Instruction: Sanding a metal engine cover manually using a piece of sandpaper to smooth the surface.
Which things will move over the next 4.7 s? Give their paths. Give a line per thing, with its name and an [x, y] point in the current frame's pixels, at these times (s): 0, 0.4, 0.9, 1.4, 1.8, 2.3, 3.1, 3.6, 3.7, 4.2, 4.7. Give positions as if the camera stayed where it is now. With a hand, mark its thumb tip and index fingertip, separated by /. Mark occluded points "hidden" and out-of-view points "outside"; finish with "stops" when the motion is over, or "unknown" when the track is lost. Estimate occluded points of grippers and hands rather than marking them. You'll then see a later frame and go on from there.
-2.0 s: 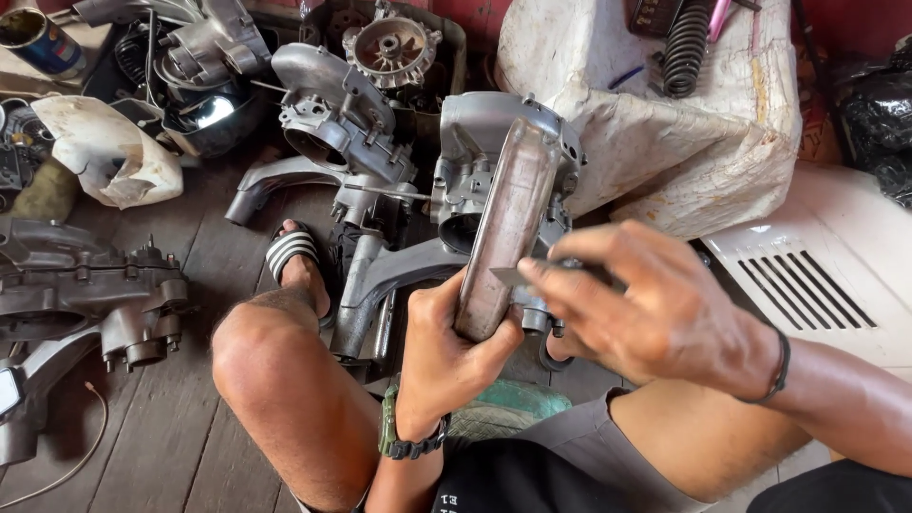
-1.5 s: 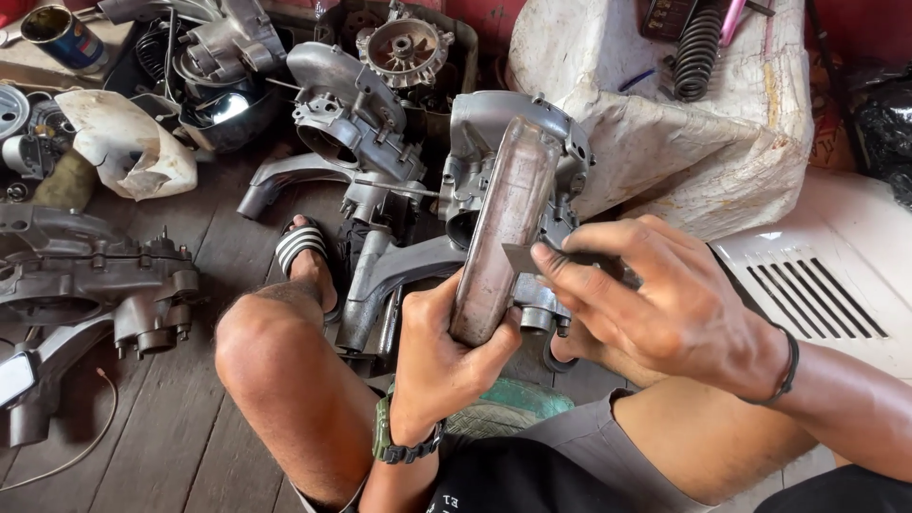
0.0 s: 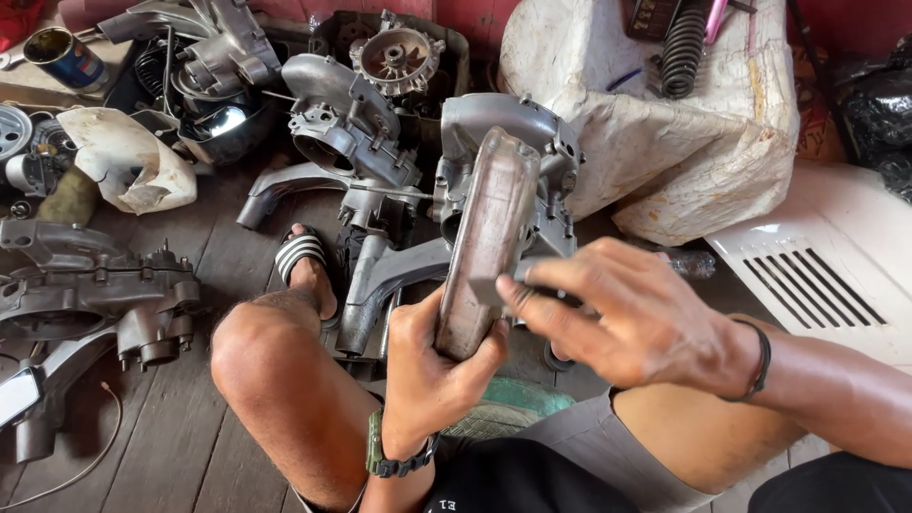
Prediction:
silver metal engine cover: [487, 242] [486, 250] [506, 244] [504, 242] [500, 247] [498, 254] [428, 287] [324, 362] [304, 372] [237, 421] [292, 404]
thin dark scraper blade: [524, 292] [553, 242] [554, 230] [550, 228] [523, 273] [519, 297] [458, 332] [373, 391] [351, 383] [273, 429] [333, 439]
left hand: [499, 332]/[490, 324] [499, 334]/[488, 331] [513, 336]/[507, 325] [510, 333]/[501, 327] [507, 337]/[501, 328] [495, 349]/[488, 331] [435, 393]/[426, 369] [353, 468]/[331, 458] [339, 484]/[313, 471] outside outside/[298, 497]
right hand: [533, 315]/[514, 282] [554, 250]/[539, 226] [559, 258]/[549, 244] [556, 256]/[557, 247] [564, 283]/[519, 252] [522, 326]/[509, 282] [466, 355]/[450, 326] [417, 415]/[352, 388] [388, 417]/[336, 399] [306, 464]/[270, 457] [360, 438]/[312, 451]

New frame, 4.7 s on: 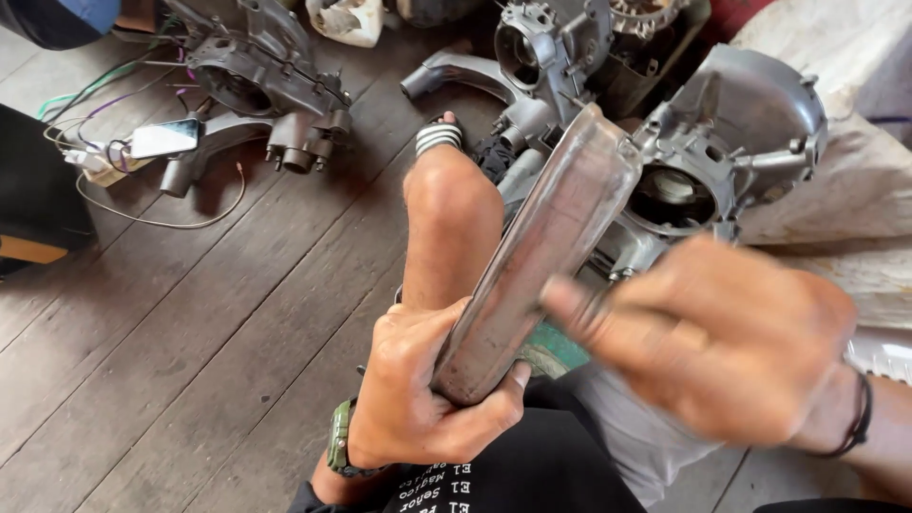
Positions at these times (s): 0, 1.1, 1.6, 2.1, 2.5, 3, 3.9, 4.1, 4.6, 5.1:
silver metal engine cover: [537, 256] [555, 261] [622, 273] [664, 282] [641, 283] [652, 273] [678, 289] [688, 295] [703, 294] [686, 289]
thin dark scraper blade: [573, 306] [609, 273] [693, 292] [732, 308] [689, 323] [703, 309] [691, 340] [705, 343] [730, 351] [757, 332]
left hand: [510, 376]/[508, 338] [522, 383]/[523, 340] [578, 384]/[582, 350] [614, 385]/[618, 362] [599, 384]/[592, 364] [610, 372]/[622, 339] [623, 383]/[636, 350] [628, 390]/[641, 353] [631, 386]/[649, 340] [619, 375]/[634, 304]
right hand: [591, 321]/[558, 305] [612, 296]/[594, 285] [675, 313]/[676, 302] [704, 324]/[719, 321] [688, 334]/[698, 304] [681, 332]/[690, 305] [687, 348]/[696, 321] [704, 354]/[713, 328] [719, 358]/[728, 338] [729, 335]/[745, 321]

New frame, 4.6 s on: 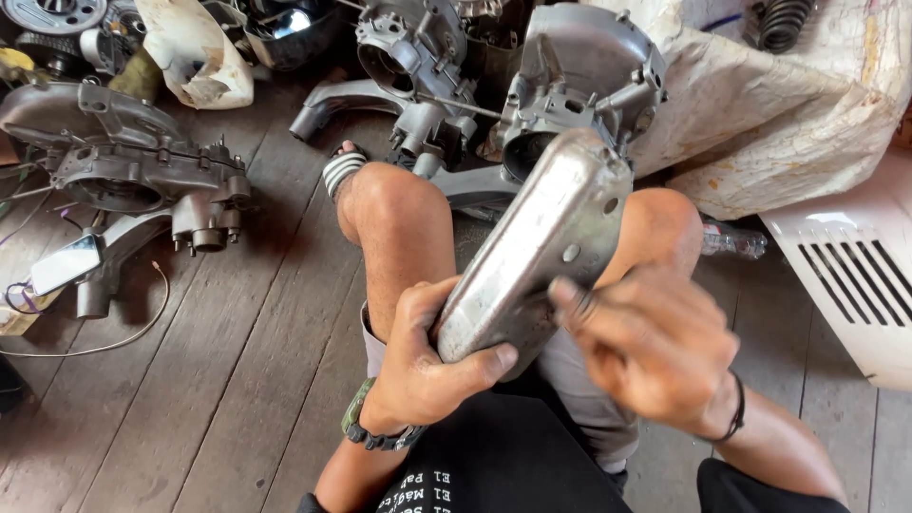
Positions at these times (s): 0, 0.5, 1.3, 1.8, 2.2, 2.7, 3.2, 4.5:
silver metal engine cover: [536, 254] [536, 250] [557, 260] [562, 263] [567, 252] [577, 219] [566, 211] [566, 212]
thin dark scraper blade: [573, 296] [592, 270] [604, 288] [604, 289] [626, 280] [617, 265] [597, 252] [642, 201]
left hand: [499, 363]/[510, 312] [504, 351]/[501, 278] [527, 359]/[516, 280] [532, 361]/[532, 292] [532, 355]/[544, 295] [540, 325]/[542, 255] [531, 305]/[541, 260] [527, 298]/[535, 253]
right hand: [571, 305]/[562, 287] [575, 280]/[574, 265] [595, 281]/[589, 274] [600, 287]/[598, 276] [605, 279]/[609, 275] [608, 256]/[614, 261] [604, 248]/[590, 231] [614, 224]/[613, 210]

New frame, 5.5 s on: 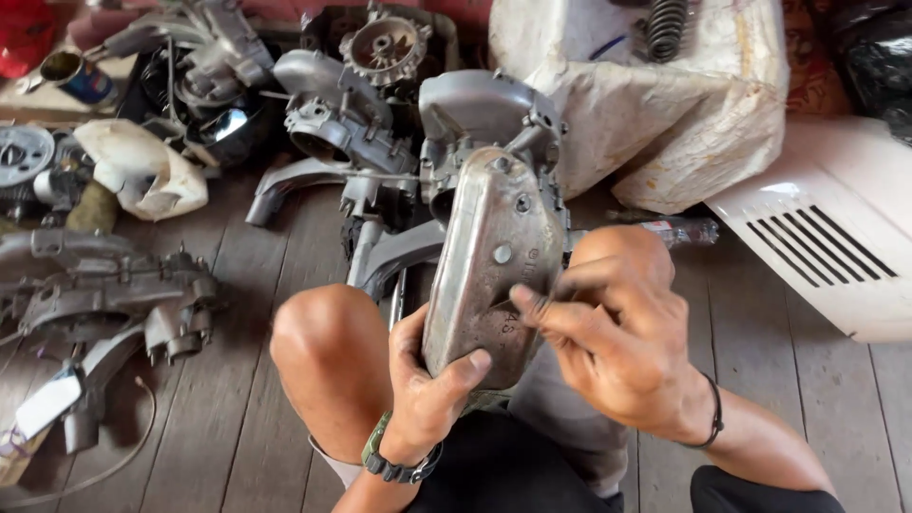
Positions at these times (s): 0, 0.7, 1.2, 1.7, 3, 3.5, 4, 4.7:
silver metal engine cover: [494, 271] [495, 299] [497, 306] [510, 299] [521, 311] [529, 311] [522, 306] [517, 301]
thin dark scraper blade: [539, 299] [564, 312] [561, 332] [577, 315] [533, 353] [547, 348] [560, 332] [554, 326]
left hand: [474, 361]/[476, 301] [468, 400]/[467, 331] [470, 406]/[469, 345] [481, 394]/[475, 327] [495, 403]/[498, 342] [503, 407]/[506, 344] [497, 401]/[492, 333] [493, 394]/[484, 329]
right hand: [537, 295]/[527, 289] [555, 322]/[541, 316] [556, 341]/[536, 335] [562, 333]/[551, 322] [543, 348]/[526, 340] [549, 348]/[537, 337] [563, 343]/[545, 329] [557, 340]/[537, 327]

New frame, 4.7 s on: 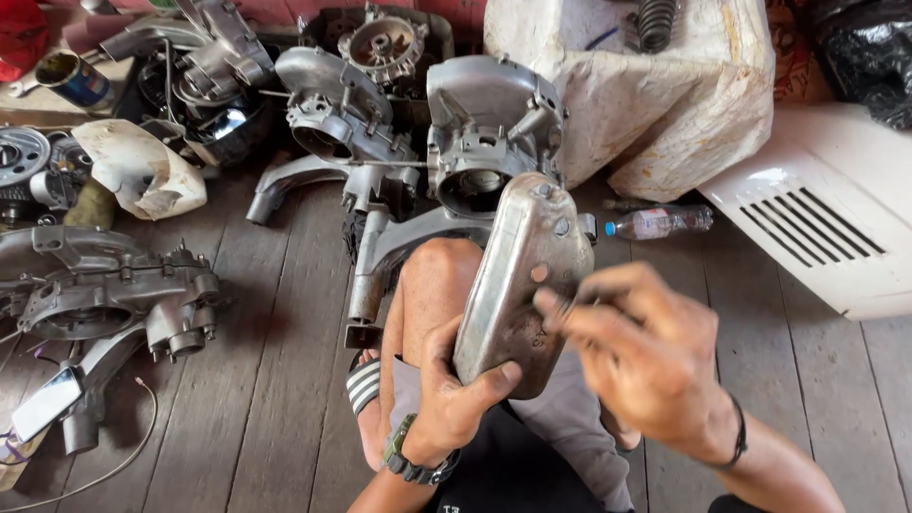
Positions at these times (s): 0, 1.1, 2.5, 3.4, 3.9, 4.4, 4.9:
thin dark scraper blade: [564, 302] [545, 315] [571, 306] [590, 297] [562, 306] [579, 320] [589, 295]
left hand: [505, 377]/[492, 316] [507, 376]/[495, 318] [501, 376]/[486, 314] [514, 382]/[499, 321] [511, 372]/[500, 313] [505, 361]/[494, 303] [491, 348]/[483, 296]
right hand: [567, 317]/[548, 303] [551, 313]/[532, 294] [561, 312]/[565, 303] [566, 304]/[584, 304] [553, 308]/[580, 306] [568, 337]/[562, 318] [596, 320]/[561, 293]

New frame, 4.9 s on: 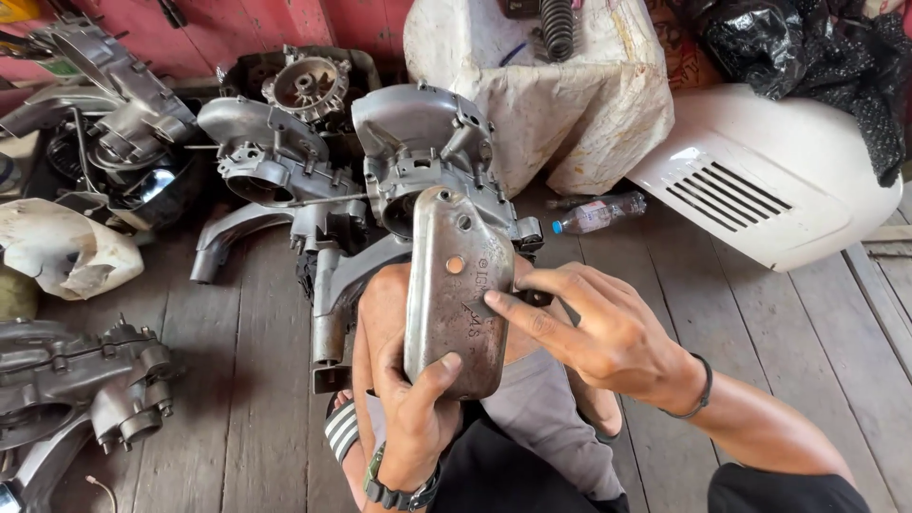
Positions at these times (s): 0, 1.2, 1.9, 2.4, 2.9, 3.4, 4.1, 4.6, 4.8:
thin dark scraper blade: [519, 299] [499, 338] [498, 344] [515, 321] [503, 331] [498, 339] [507, 318] [512, 311] [512, 300]
left hand: [445, 367]/[431, 318] [447, 382]/[427, 331] [452, 383]/[426, 331] [458, 389]/[445, 330] [459, 387]/[439, 330] stops
right hand: [532, 321]/[491, 302] [498, 343]/[467, 327] [501, 351]/[468, 333] [498, 348]/[481, 327] [502, 357]/[478, 334] [490, 356]/[468, 332] [492, 351]/[472, 326] [496, 343]/[479, 319] [491, 342]/[475, 316]

